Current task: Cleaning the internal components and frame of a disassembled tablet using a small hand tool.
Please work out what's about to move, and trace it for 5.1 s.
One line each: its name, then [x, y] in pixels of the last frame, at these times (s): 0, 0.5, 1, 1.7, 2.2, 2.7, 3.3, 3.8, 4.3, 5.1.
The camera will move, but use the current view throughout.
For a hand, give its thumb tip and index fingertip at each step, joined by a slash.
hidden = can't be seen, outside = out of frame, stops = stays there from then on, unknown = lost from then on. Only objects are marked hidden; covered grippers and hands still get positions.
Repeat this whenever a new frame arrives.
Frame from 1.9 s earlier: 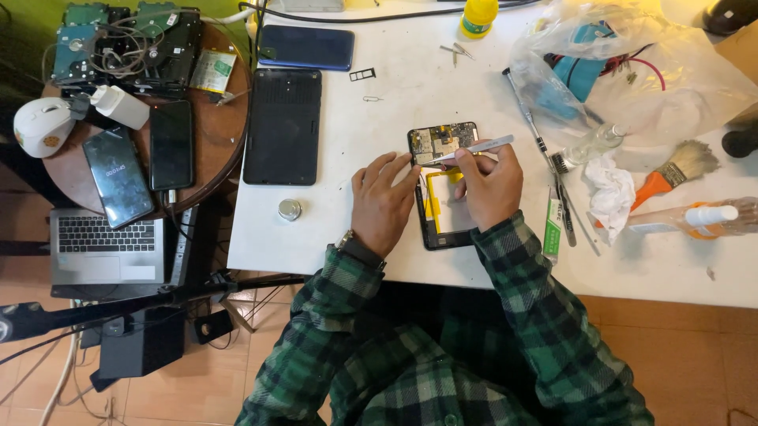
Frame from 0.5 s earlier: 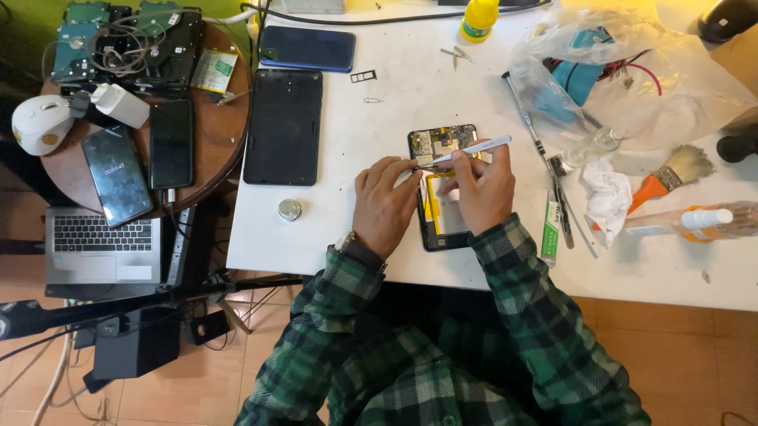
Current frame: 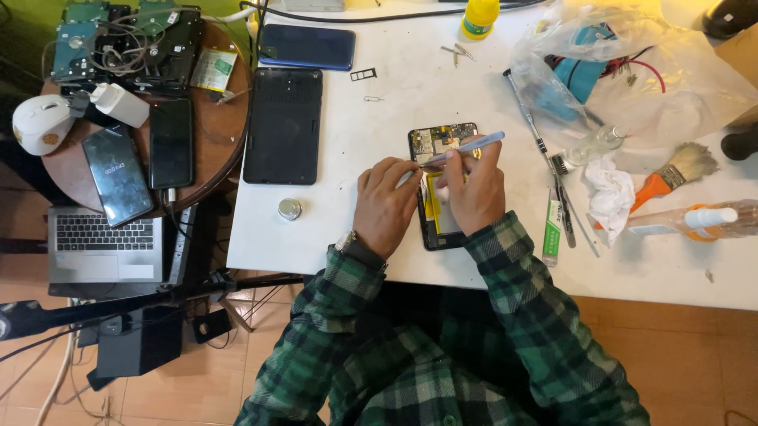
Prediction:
silver metal tweezers: [463, 149] [435, 147] [452, 142] [451, 142] [451, 142] [451, 143] [451, 142] [441, 146] [463, 141] [479, 137]
left hand: [416, 185]/[422, 174] [416, 186]/[421, 178] [414, 188]/[421, 175] [413, 187]/[421, 173] [414, 187]/[421, 175] [414, 186]/[421, 174] [414, 186]/[421, 174] [413, 187]/[421, 175] [414, 185]/[420, 174] [417, 166]/[416, 162]
right hand: [452, 152]/[464, 142] [427, 154]/[437, 152] [435, 146]/[443, 138] [436, 147]/[442, 141] [434, 146]/[441, 139] [436, 147]/[441, 139] [436, 147]/[441, 140] [430, 153]/[438, 149] [449, 144]/[455, 135] [478, 136]/[477, 131]

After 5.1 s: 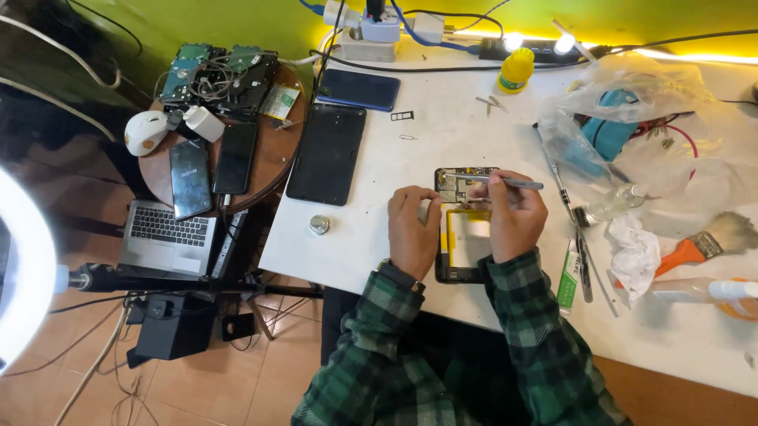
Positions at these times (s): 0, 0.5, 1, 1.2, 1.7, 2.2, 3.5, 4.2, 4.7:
silver metal tweezers: [495, 180] [479, 179] [480, 212] [478, 220] [473, 216] [471, 214] stops
right hand: [494, 179]/[494, 174] [480, 187]/[485, 178] [486, 219]/[483, 207] [481, 226]/[475, 215] [475, 210]/[473, 209] [475, 208]/[472, 210] [473, 210]/[471, 211] [474, 208]/[479, 206] [471, 207]/[478, 206]

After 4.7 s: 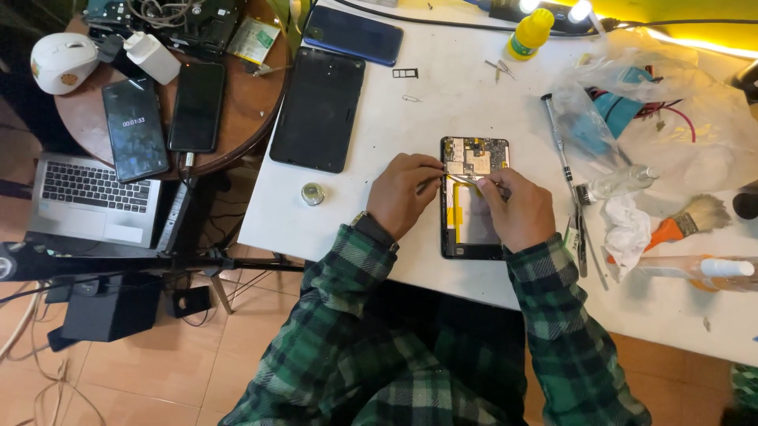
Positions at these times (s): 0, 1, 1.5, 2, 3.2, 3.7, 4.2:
silver metal tweezers: [477, 183] [479, 184] [481, 187] [503, 156] [491, 159] stops
left hand: [438, 181]/[442, 178] [450, 193]/[450, 185] [456, 197]/[452, 185] [453, 196]/[450, 187] stops
right hand: [483, 181]/[488, 179] [483, 179]/[488, 179] [488, 182]/[489, 181] [492, 163]/[502, 140] [467, 165]/[475, 152] stops

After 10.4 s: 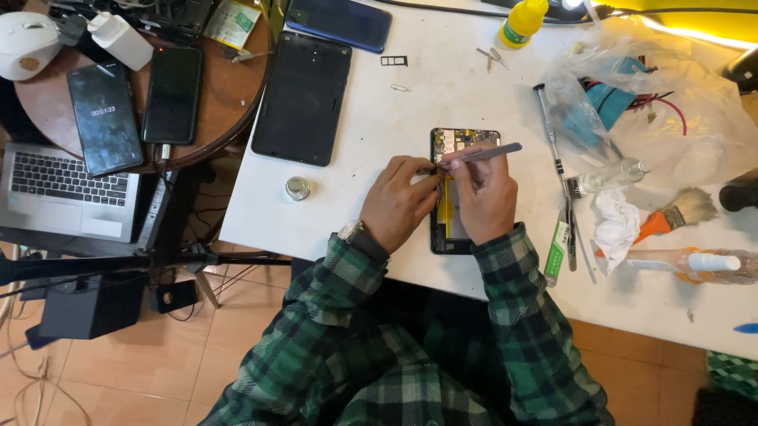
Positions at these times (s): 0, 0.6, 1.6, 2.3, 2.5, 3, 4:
silver metal tweezers: [480, 155] [480, 155] [479, 155] [542, 152] [547, 153] [546, 154] [495, 154]
right hand: [457, 158]/[464, 150] [460, 158]/[466, 151] [458, 160]/[464, 151] [524, 150]/[538, 144] [527, 150]/[541, 144] [531, 150]/[542, 142] [472, 159]/[481, 149]

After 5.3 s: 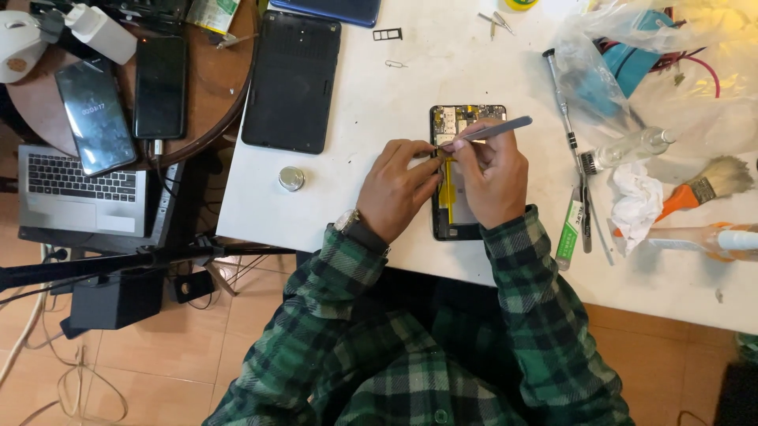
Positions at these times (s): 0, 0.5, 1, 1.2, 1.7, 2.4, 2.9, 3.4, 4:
silver metal tweezers: [484, 134] [481, 134] [470, 136] [468, 138] [480, 131] [474, 132] [476, 133] [479, 132] [488, 131]
right hand: [461, 141]/[468, 129] [459, 140]/[466, 130] [452, 141]/[454, 133] [450, 142]/[449, 135] [458, 138]/[457, 133] [453, 138]/[452, 133] [454, 139]/[454, 134] [457, 138]/[456, 132] [462, 138]/[462, 132]

